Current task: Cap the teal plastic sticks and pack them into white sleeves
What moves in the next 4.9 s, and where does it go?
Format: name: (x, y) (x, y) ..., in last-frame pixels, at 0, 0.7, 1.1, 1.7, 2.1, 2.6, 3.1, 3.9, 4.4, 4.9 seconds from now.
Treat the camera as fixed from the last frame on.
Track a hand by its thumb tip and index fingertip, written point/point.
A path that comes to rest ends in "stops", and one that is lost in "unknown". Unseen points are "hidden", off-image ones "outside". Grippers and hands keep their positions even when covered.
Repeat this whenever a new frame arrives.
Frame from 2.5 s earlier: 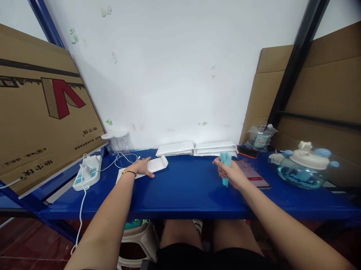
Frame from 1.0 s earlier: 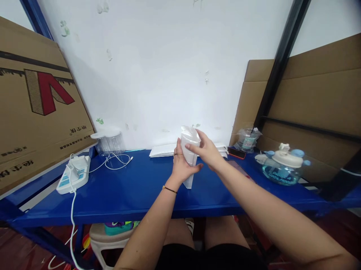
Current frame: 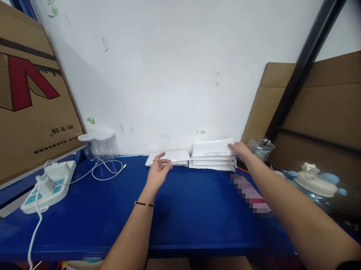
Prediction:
white padded sleeve: (213, 148) (219, 156) stops
white padded sleeve: (169, 156) (170, 152) (185, 165) (195, 174) (198, 174) (191, 163) (191, 156) (153, 185) (143, 186) (143, 186)
left hand: (170, 162)/(165, 154) (171, 169)/(160, 150) (184, 176)/(176, 151) (189, 184)/(188, 160) (189, 182)/(190, 161) (192, 164)/(197, 160) (198, 158)/(200, 157) (144, 198)/(152, 169) (179, 182)/(178, 183) (194, 169)/(192, 169)
right hand: (228, 145)/(228, 146) (186, 147)/(182, 147) (195, 155)/(194, 149) (223, 172)/(213, 169) (219, 177)/(214, 172) (222, 171)/(216, 170) (211, 173)/(210, 178) (213, 173)/(214, 181) (213, 174)/(211, 179) (208, 164)/(207, 165)

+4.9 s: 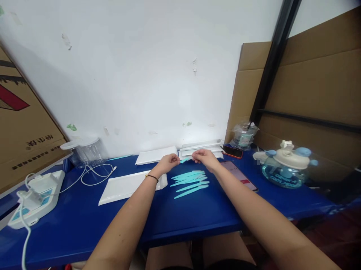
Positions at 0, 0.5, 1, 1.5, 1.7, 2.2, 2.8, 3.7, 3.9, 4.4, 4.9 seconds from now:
left hand: (180, 162)/(179, 162) (182, 165)/(182, 162) (186, 170)/(183, 171) (174, 166)/(173, 163) (181, 175)/(178, 173) (174, 167)/(173, 167) (174, 167)/(173, 163) (176, 167)/(175, 169) (176, 167)/(174, 166) (182, 177)/(180, 177) (173, 169)/(171, 169)
right hand: (193, 155)/(193, 156) (201, 161)/(202, 162) (200, 167)/(201, 168) (201, 164)/(203, 165) (198, 173)/(200, 173) (202, 165)/(205, 166) (201, 165)/(200, 164) (197, 166)/(198, 167) (200, 165)/(200, 164) (201, 181)/(201, 179) (201, 168)/(203, 168)

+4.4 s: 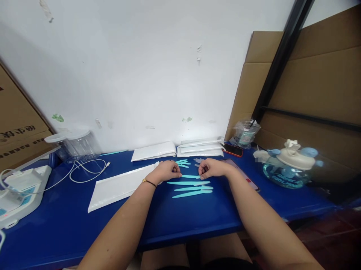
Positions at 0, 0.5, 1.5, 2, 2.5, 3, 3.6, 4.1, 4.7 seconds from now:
teal plastic stick: (192, 194) (192, 194) (192, 194) (192, 194) (192, 194) (192, 194) (193, 194) (187, 163) (184, 158)
left hand: (181, 175)/(178, 175) (172, 167)/(169, 166) (172, 164)/(170, 165) (180, 173)/(177, 171) (175, 165)/(172, 163) (183, 176)/(181, 178) (193, 197)/(190, 187) (182, 170)/(180, 171) (179, 162)/(176, 164)
right hand: (201, 180)/(201, 178) (201, 166)/(203, 166) (202, 160)/(202, 159) (200, 171)/(201, 170) (201, 161)/(202, 159) (200, 172)/(198, 172) (204, 154)/(204, 155) (197, 165)/(194, 161) (204, 153)/(202, 151)

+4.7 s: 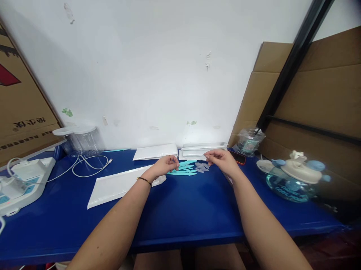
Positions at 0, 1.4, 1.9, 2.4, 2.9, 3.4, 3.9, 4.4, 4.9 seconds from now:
teal plastic stick: (187, 161) (186, 186) stops
teal plastic stick: hidden hidden (186, 161) (188, 161) (188, 172) (186, 180) stops
left hand: (181, 165)/(178, 166) (179, 174)/(179, 173) (180, 164)/(179, 167) (179, 162)/(178, 166) (183, 173)/(180, 176) (181, 171)/(180, 172) (182, 169)/(179, 172) (182, 170)/(180, 173) (176, 168)/(175, 168)
right hand: (207, 157)/(205, 155) (203, 172)/(202, 172) (204, 158)/(204, 159) (202, 156)/(203, 158) (198, 166)/(200, 168) (206, 172)/(206, 173) (201, 172)/(199, 174) (198, 174)/(196, 176) (206, 167)/(204, 166)

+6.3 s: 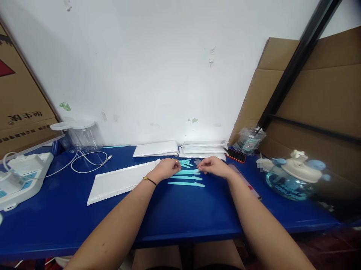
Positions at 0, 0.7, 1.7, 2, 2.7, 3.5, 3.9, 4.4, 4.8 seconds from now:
teal plastic stick: hidden hidden (184, 162) (187, 163) (189, 172) hidden hidden hidden hidden
left hand: (180, 169)/(179, 171) (176, 162)/(175, 165) (178, 159)/(177, 162) (179, 161)/(178, 163) (184, 169)/(183, 173) (178, 164)/(178, 164) (178, 157)/(177, 161) stops
right hand: (200, 169)/(197, 168) (203, 163)/(203, 166) (200, 162)/(199, 164) (199, 161)/(197, 163) (197, 170)/(195, 170) (201, 165)/(200, 165) (203, 157)/(202, 157) stops

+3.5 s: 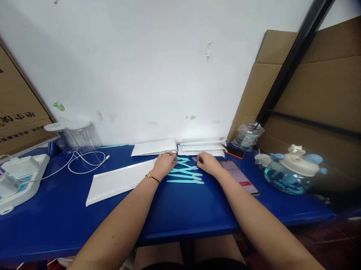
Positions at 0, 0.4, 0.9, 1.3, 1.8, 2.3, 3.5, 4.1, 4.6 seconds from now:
teal plastic stick: hidden (183, 156) (183, 157) (184, 157) (187, 166) hidden hidden hidden hidden
left hand: (177, 162)/(176, 162) (176, 155)/(175, 159) (176, 156)/(176, 160) (177, 157)/(176, 160) (181, 164)/(180, 167) (175, 164)/(173, 166) (178, 158)/(177, 161) (173, 160)/(175, 156) (174, 160)/(172, 163)
right hand: (199, 162)/(198, 163) (202, 154)/(200, 154) (201, 156)/(201, 154) (199, 155)/(199, 153) (198, 161)/(196, 159) (205, 162)/(205, 163) (195, 158)/(193, 160) (208, 157)/(205, 156) (199, 161)/(199, 163)

